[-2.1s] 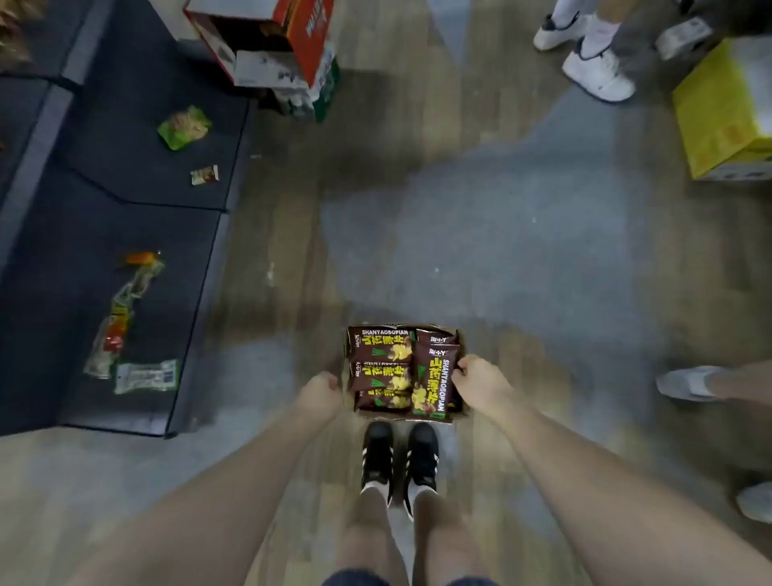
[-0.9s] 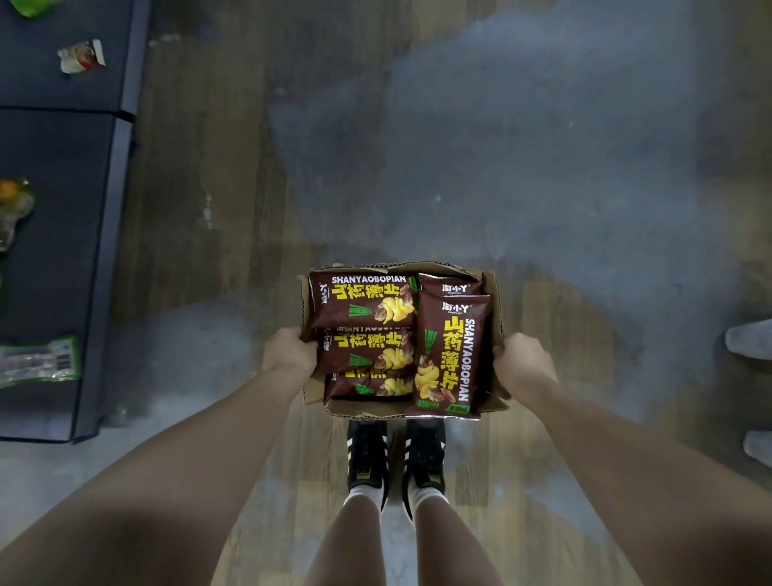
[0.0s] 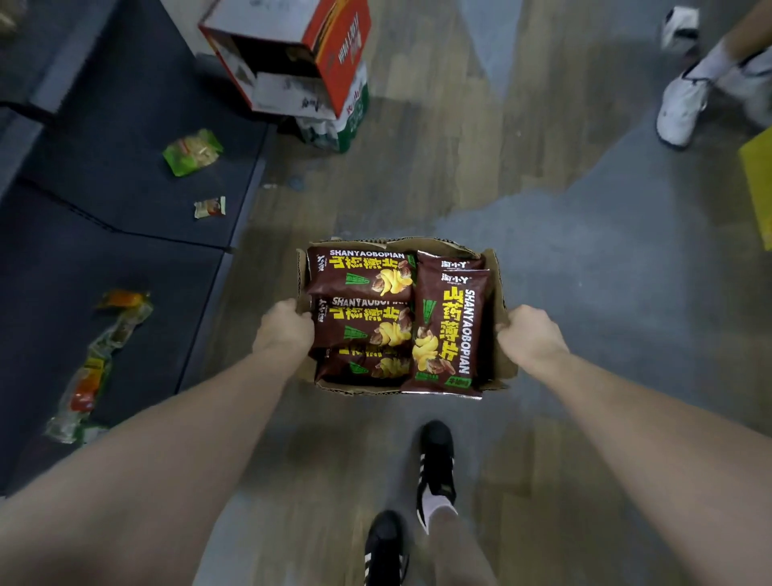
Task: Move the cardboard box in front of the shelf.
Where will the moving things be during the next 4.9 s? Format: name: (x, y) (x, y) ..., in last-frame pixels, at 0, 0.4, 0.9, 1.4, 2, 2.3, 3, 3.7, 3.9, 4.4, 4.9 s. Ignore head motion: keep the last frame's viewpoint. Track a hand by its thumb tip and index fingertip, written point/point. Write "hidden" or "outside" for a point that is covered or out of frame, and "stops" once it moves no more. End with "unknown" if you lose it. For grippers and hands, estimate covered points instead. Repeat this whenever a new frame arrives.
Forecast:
open cardboard box of snacks: (404, 318) (406, 222) (377, 97) outside outside outside outside outside outside outside outside
left hand: (303, 310)/(304, 312) (293, 215)/(295, 223) (246, 65)/(253, 81) outside outside outside outside outside outside outside outside
right hand: (507, 326)/(506, 339) (515, 206)/(519, 221) (489, 52)/(489, 63) outside outside outside outside outside outside outside outside

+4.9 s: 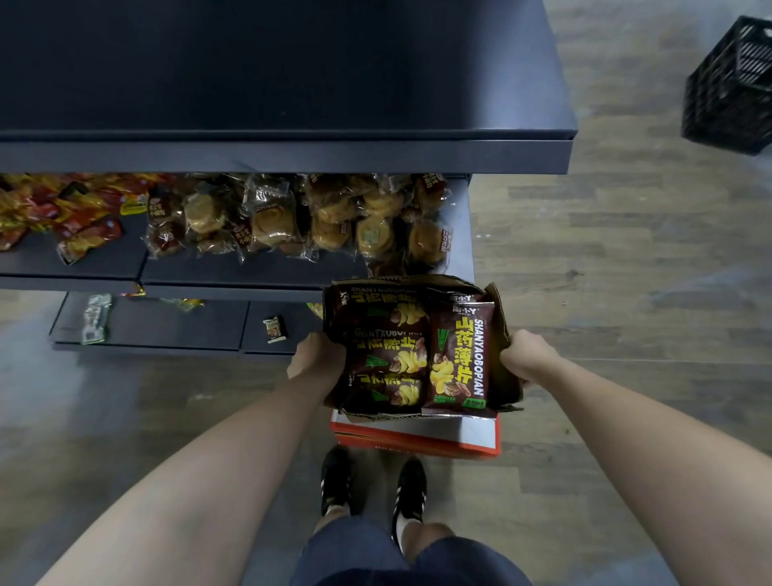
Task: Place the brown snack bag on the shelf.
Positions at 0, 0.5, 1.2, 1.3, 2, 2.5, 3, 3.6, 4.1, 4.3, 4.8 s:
brown snack bag: (380, 311) (380, 311) (379, 314) (381, 313) (389, 347) (387, 346) (376, 330) (266, 289) (115, 95) (54, 39) outside
brown snack bag: (460, 358) (460, 358) (460, 347) (462, 346) (457, 336) (442, 340) (453, 315) (312, 248) (244, 87) (178, 41) outside
left hand: (328, 348)/(326, 348) (374, 331)/(374, 299) (384, 305)/(390, 327) (373, 292)/(377, 314) (376, 308)/(360, 300) (409, 334)/(381, 303) (380, 306)/(359, 284) (221, 225)/(250, 220) (170, 145)/outside (118, 112)/outside outside
right hand: (510, 354)/(505, 359) (469, 304)/(476, 296) (428, 348)/(483, 309) (433, 347)/(481, 311) (437, 313)/(449, 291) (408, 333)/(448, 285) (428, 298)/(428, 295) (227, 270)/(232, 239) (78, 22)/(104, 22) outside outside

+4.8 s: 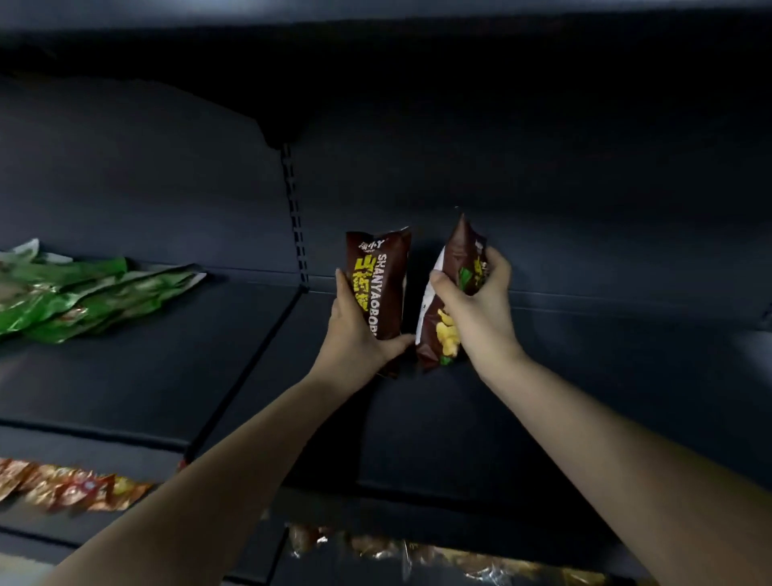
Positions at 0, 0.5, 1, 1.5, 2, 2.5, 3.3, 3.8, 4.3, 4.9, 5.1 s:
brown snack bag: (378, 290) (385, 263) (390, 264) (390, 218) stops
brown snack bag: (451, 294) (466, 288) (458, 288) (433, 283) (394, 282) (381, 280) (387, 272) stops
left hand: (425, 337)/(342, 263) (414, 290)/(351, 241) (422, 302)/(361, 249) (436, 334)/(414, 269) (387, 325)/(386, 278) (412, 326)/(380, 261) (401, 297)/(363, 253) (376, 236)/(350, 227) (379, 279)/(355, 254) (387, 305)/(359, 275) (385, 312)/(351, 277)
right hand: (429, 271)/(479, 244) (455, 264)/(494, 249) (445, 261)/(484, 246) (399, 266)/(466, 231) (378, 299)/(392, 277) (369, 299)/(403, 274) (375, 294)/(388, 293) (394, 232)/(401, 241) (367, 317)/(389, 277) (373, 322)/(390, 294) (388, 318)/(406, 293)

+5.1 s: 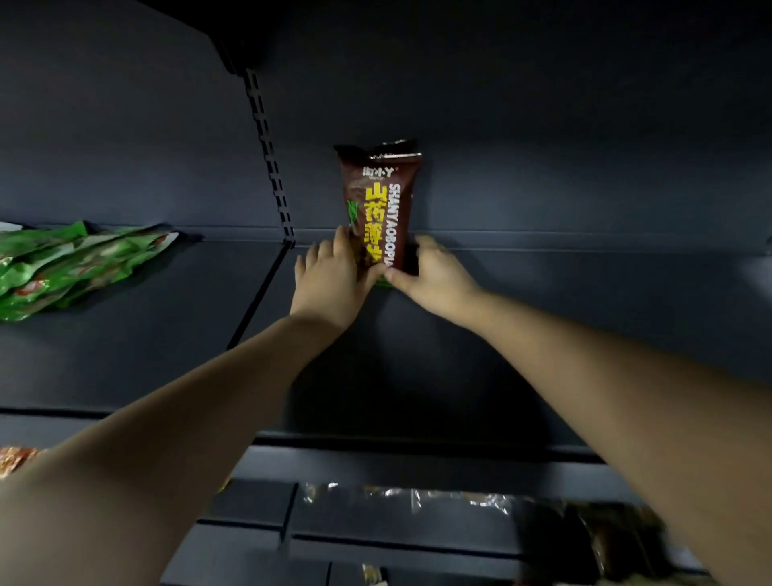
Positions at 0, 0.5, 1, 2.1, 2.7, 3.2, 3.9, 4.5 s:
left hand: (382, 262)/(341, 227) (460, 353)/(463, 317) outside outside outside outside outside outside
right hand: (385, 269)/(402, 241) (522, 322)/(500, 318) outside outside outside outside outside outside

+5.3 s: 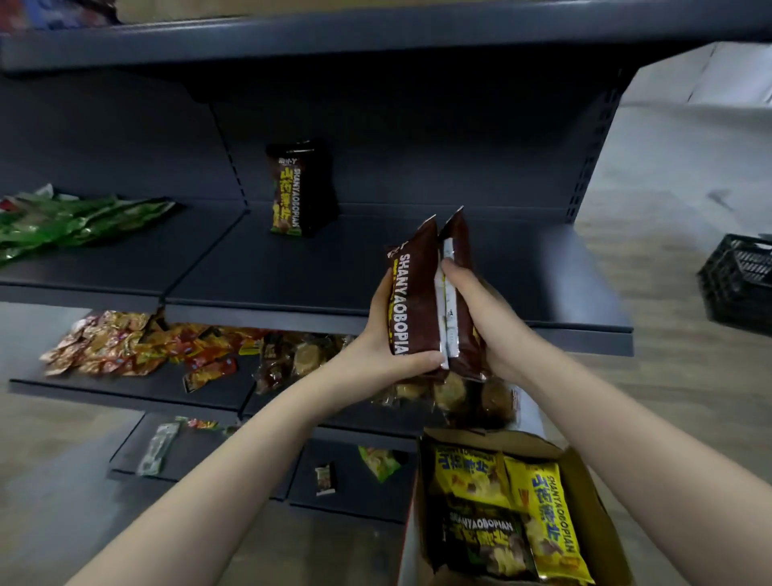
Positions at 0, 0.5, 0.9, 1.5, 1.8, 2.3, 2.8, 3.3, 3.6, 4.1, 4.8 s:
brown snack bag: (414, 296) (306, 238) (289, 219) (298, 211) (296, 205) (297, 201) (299, 202) (275, 190) (285, 164) stops
brown snack bag: (461, 296) (329, 228) (308, 214) (319, 206) (321, 205) (323, 205) (322, 205) (297, 203) (273, 209) (275, 215) (279, 212)
left hand: (446, 358)/(396, 268) (311, 262)/(300, 222) (291, 242)/(270, 212) (306, 227)/(263, 197) (301, 212)/(260, 197) (298, 199)/(296, 168) (299, 219)/(295, 185) (284, 203)/(276, 175) (268, 178)/(265, 172) (278, 208)/(273, 191) (293, 250)/(272, 193)
right hand: (433, 259)/(429, 271) (304, 218)/(312, 218) (286, 204)/(312, 196) (306, 200)/(328, 194) (311, 200)/(329, 195) (316, 199)/(333, 195) (318, 200)/(329, 199) (285, 210)/(318, 193) (262, 226)/(299, 185) (272, 227)/(293, 204) (269, 214)/(303, 185)

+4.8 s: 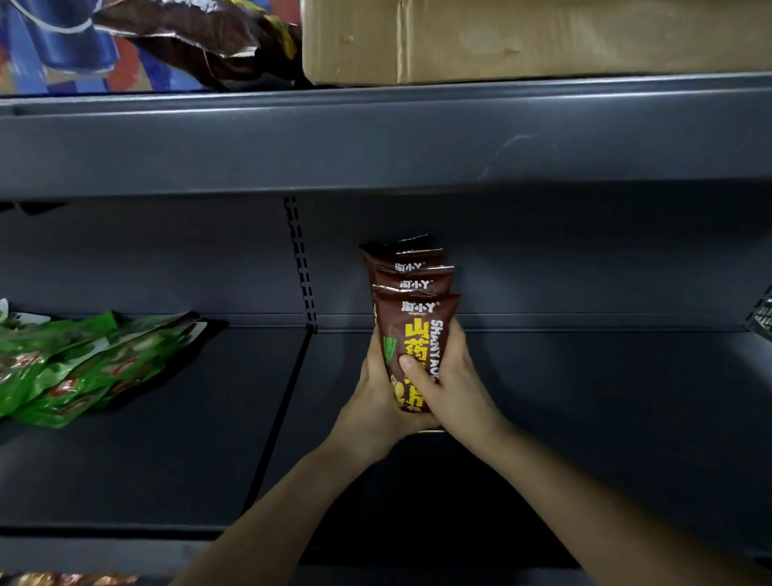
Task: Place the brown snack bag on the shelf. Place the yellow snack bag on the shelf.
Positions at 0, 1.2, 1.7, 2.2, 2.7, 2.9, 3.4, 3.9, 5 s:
left hand: (451, 422)/(390, 321) (363, 284)/(406, 309) (380, 320)/(366, 301) (449, 409)/(376, 319) (437, 419)/(385, 320) (438, 416)/(392, 331) (418, 422)/(382, 386) outside outside
right hand: (398, 358)/(434, 308) (444, 294)/(408, 312) (445, 314)/(419, 316) (409, 365)/(405, 343) (397, 380)/(406, 352) (396, 379)/(407, 354) (470, 381)/(466, 386) outside outside

